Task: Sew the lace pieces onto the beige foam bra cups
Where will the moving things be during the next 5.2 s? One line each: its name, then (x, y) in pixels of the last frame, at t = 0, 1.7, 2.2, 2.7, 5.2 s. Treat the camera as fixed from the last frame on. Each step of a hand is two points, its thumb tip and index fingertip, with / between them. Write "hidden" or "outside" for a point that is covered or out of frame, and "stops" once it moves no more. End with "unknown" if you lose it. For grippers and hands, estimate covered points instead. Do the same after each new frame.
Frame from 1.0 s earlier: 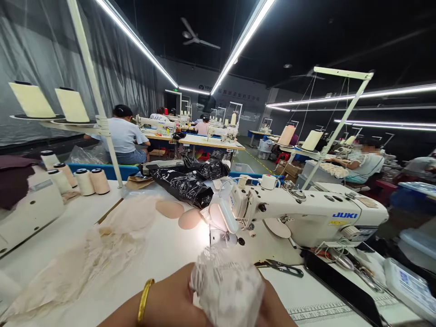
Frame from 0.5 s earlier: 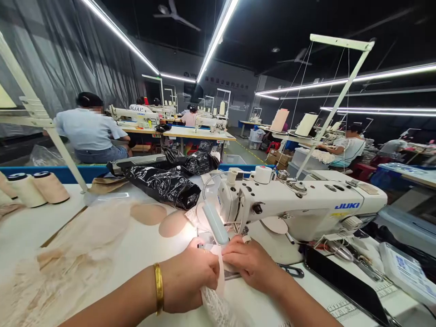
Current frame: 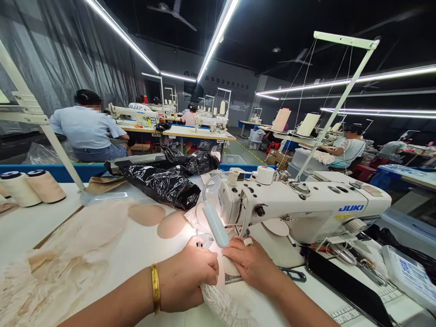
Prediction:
beige foam cup with lace: (221, 291) (217, 264) (220, 257) stops

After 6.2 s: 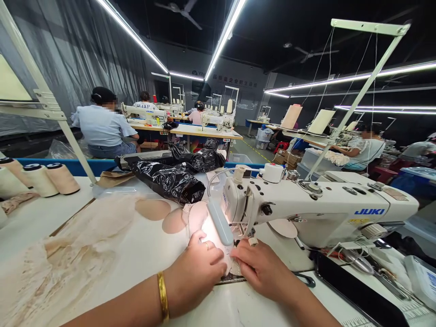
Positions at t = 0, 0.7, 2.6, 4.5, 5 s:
beige foam cup with lace: (213, 241) (204, 225) (173, 234) (69, 246) (69, 241)
left hand: (211, 268)/(215, 273) (215, 254)/(216, 259) (197, 267)/(199, 275) (75, 244)/(76, 234) outside
right hand: (243, 257)/(234, 262) (240, 256)/(226, 256) (231, 258)/(217, 253) unknown

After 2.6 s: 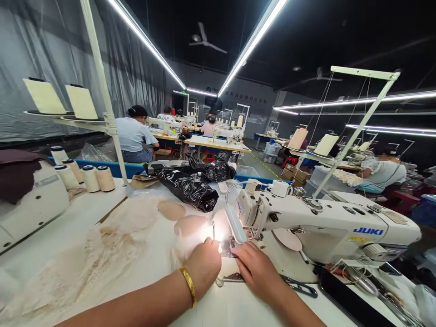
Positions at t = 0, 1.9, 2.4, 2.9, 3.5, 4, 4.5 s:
beige foam cup with lace: (193, 232) (131, 224) (128, 221) stops
cream lace piece: hidden hidden (89, 221) (130, 247) (180, 279) (189, 278) (198, 295)
left hand: (210, 264)/(213, 271) (125, 228)/(123, 221) (84, 171)/(84, 170) (185, 306)/(196, 264) (148, 281)/(171, 245) (187, 310)/(197, 298) (196, 280)/(187, 296)

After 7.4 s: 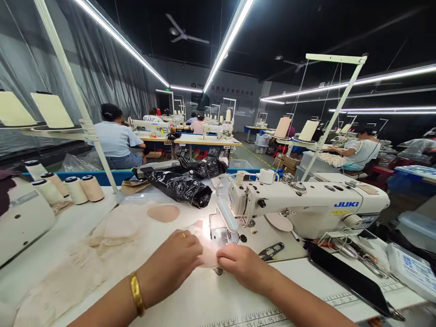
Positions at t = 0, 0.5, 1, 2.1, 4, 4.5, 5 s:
cream lace piece: (200, 243) (190, 240) (190, 240) (191, 232) (194, 296) (204, 307) (206, 303)
beige foam bra cup: (208, 254) (224, 255) (226, 253) (227, 250) (204, 301) (214, 311) (219, 307)
left hand: (195, 255)/(196, 261) (214, 250)/(215, 259) (222, 251)/(221, 257) (227, 240)/(226, 244) (204, 278)/(209, 270) (201, 287)/(208, 272) (207, 274)/(212, 271)
right hand: (223, 258)/(221, 269) (241, 250)/(230, 255) (241, 250)/(228, 253) (241, 247)/(228, 244) (222, 303)/(219, 292) (230, 300)/(233, 260) (229, 299)/(233, 262)

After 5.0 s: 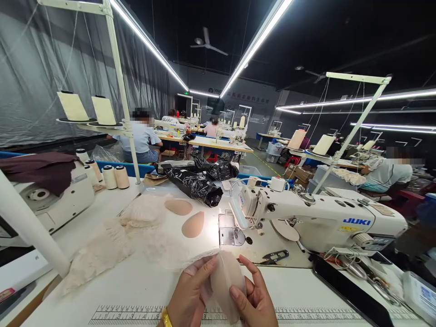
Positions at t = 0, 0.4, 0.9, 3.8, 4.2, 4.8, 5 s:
cream lace piece: (217, 282) (224, 259) (227, 276) (230, 256) (230, 254) (228, 234) (227, 229)
beige foam bra cup: (228, 284) (232, 268) (237, 270) hidden hidden (232, 246) (229, 244)
left hand: (219, 257)/(222, 258) (231, 256)/(236, 260) (214, 264)/(222, 268) unknown
right hand: (235, 284)/(239, 257) (236, 290)/(237, 255) (249, 246)/(238, 249) (256, 236)/(247, 234) (257, 237)/(248, 235) (245, 247)/(243, 246) (251, 243)/(251, 250)

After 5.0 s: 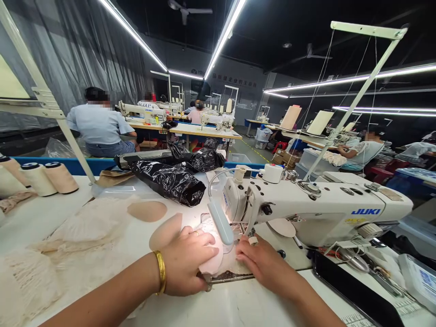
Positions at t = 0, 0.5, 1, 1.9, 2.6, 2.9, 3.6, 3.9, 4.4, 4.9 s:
cream lace piece: (210, 236) (218, 249) (219, 248) (222, 254) (223, 257) (213, 250) (205, 225) (201, 227) stops
beige foam bra cup: (212, 257) (223, 259) (225, 257) (229, 258) (226, 261) (219, 255) (209, 222) (207, 227) stops
cream lace piece: hidden hidden hidden hidden hidden hidden hidden (123, 293) (117, 314) outside
left hand: (205, 284)/(211, 265) (209, 254)/(214, 262) (203, 249)/(214, 255) unknown
right hand: (239, 254)/(240, 264) (234, 251)/(227, 256) (235, 252)/(227, 248) (241, 243)/(236, 243) (240, 250)/(233, 249) (234, 265)/(229, 273) (235, 251)/(227, 250) (247, 239)/(246, 244) outside outside/(172, 300)

